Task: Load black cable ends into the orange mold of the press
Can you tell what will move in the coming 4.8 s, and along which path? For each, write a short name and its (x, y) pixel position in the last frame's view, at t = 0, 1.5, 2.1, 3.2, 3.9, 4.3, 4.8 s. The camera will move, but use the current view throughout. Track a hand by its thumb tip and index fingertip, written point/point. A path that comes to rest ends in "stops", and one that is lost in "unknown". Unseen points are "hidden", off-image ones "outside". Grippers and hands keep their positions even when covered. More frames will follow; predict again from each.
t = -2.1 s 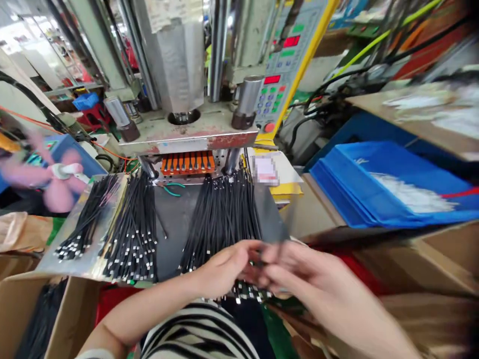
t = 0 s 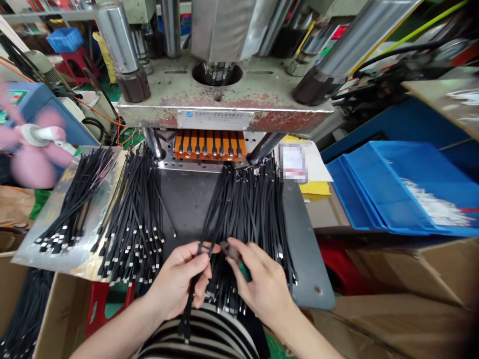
green-handled cutters: (235, 257) (220, 265) (224, 270) (234, 255) (239, 260) (230, 261) (241, 254)
few black cables: (201, 261) (173, 254) (195, 289) (203, 275) (206, 270) (207, 272) (200, 275)
left hand: (211, 252)/(216, 253) (192, 263)/(197, 267) (212, 263)/(205, 277) (220, 254)/(224, 247) (225, 263)/(228, 259) (227, 269)/(224, 277) (221, 265)/(223, 261)
right hand: (235, 260)/(228, 239) (248, 267)/(239, 269) (247, 271)/(234, 264) (254, 261)/(239, 236) (244, 257)/(238, 255) (246, 259)/(236, 243) (255, 256)/(241, 249)

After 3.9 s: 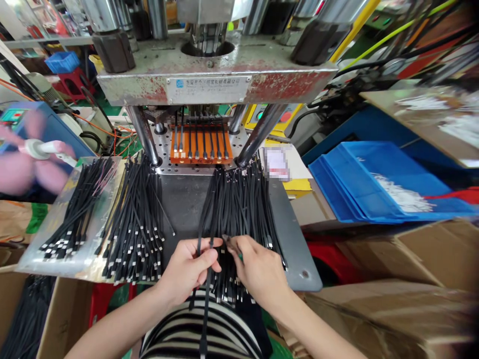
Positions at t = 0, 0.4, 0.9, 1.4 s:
left hand: (220, 248)/(223, 247) (222, 253)/(221, 262) (217, 251)/(219, 251) (223, 252)/(222, 247)
right hand: (238, 246)/(233, 246) (239, 247)/(230, 234) (247, 245)/(236, 240) (245, 248)/(238, 247)

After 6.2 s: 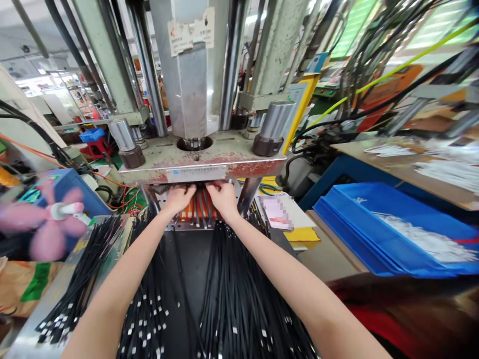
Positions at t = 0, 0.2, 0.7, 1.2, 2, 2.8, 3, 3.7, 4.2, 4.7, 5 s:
bunch of molded black cables: (200, 202) (205, 215) (217, 244) hidden hidden hidden hidden hidden hidden hidden hidden
pair of black cables: hidden hidden hidden hidden (147, 292) (136, 304) (133, 303) (170, 210) (177, 203) (176, 207) (174, 208)
left hand: (198, 186)/(196, 197) (215, 194)/(216, 201) (219, 260)/(214, 262) unknown
right hand: (207, 184)/(207, 190) (213, 195)/(209, 197) (280, 222)/(273, 226) (276, 270)/(275, 264) (175, 257)/(177, 263) (175, 248)/(178, 253) (171, 251)/(175, 255) (181, 199)/(183, 204) (184, 199)/(182, 198) (191, 205)/(195, 202) (242, 243)/(252, 248)

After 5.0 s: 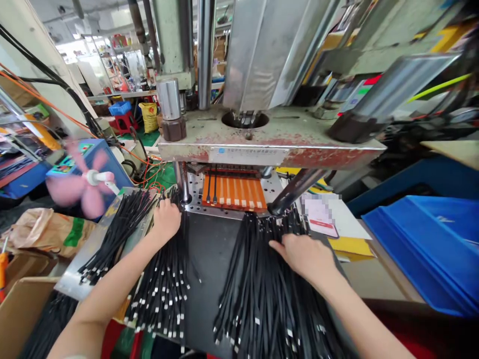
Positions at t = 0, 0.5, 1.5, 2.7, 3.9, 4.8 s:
pair of black cables: hidden hidden (231, 196) (222, 192) hidden hidden
pair of black cables: hidden hidden hidden hidden (278, 224) (234, 196)
left hand: (182, 211)/(177, 211) (188, 215)/(185, 215) (247, 156)/(245, 159) unknown
right hand: (275, 238)/(285, 246) (263, 234)/(260, 233) (221, 221)/(217, 224) (227, 186)/(232, 186) (258, 217)/(255, 222) (234, 183)/(234, 188)

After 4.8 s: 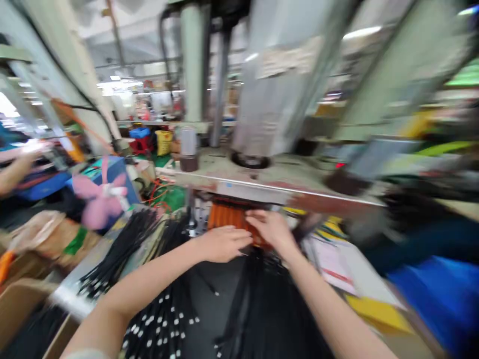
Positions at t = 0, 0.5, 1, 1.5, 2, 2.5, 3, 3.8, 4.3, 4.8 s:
pair of black cables: (243, 224) (246, 221) (248, 218) (251, 215) stops
pair of black cables: hidden hidden hidden hidden (237, 243) (253, 234) (258, 218) (253, 227) (258, 222) (267, 216)

